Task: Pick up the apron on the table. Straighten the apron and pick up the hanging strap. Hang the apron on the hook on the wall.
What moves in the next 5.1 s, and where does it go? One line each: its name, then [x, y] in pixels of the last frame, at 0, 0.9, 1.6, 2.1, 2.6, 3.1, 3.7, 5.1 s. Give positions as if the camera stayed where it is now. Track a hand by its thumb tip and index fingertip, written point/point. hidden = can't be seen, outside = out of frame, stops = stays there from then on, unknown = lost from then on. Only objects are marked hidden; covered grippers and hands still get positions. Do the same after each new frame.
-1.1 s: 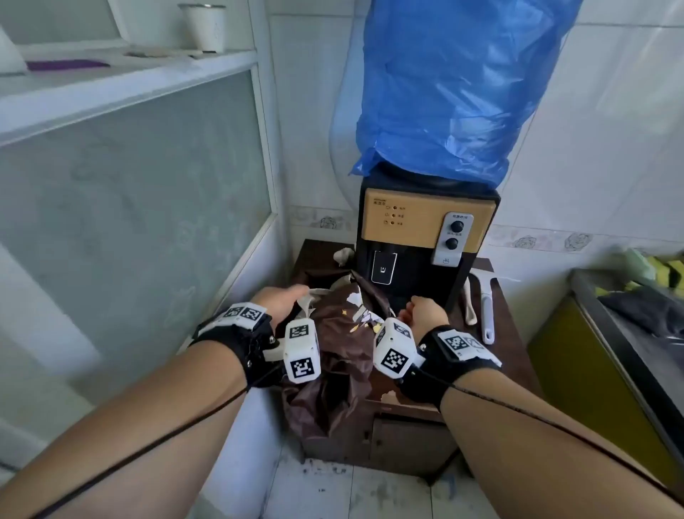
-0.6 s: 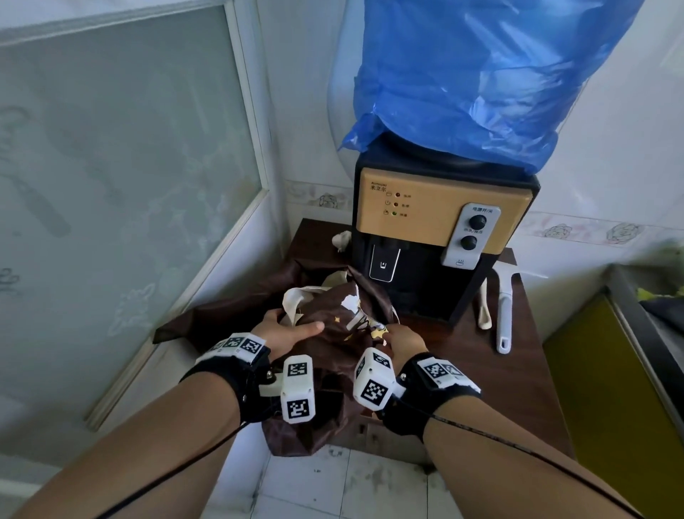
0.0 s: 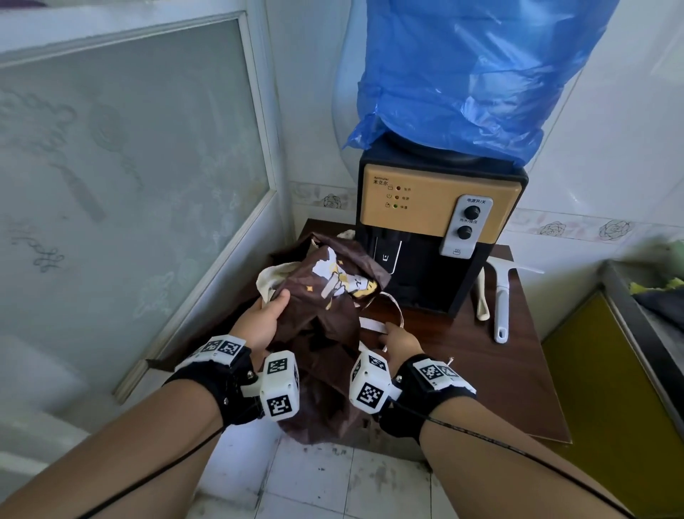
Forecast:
brown apron with cartoon print: [324, 316] [168, 419] outside outside outside outside hidden hidden
left hand: [287, 288]/[288, 293] [124, 380]/[160, 382] [29, 437]/[69, 362] [130, 399]/[114, 394] [173, 460]/[168, 410] [80, 482]/[82, 482] unknown
right hand: [377, 325]/[380, 328] [250, 306]/[247, 331] [155, 443]/[137, 380] [224, 488]/[279, 353] [309, 375]/[314, 326] [273, 442]/[252, 399] unknown

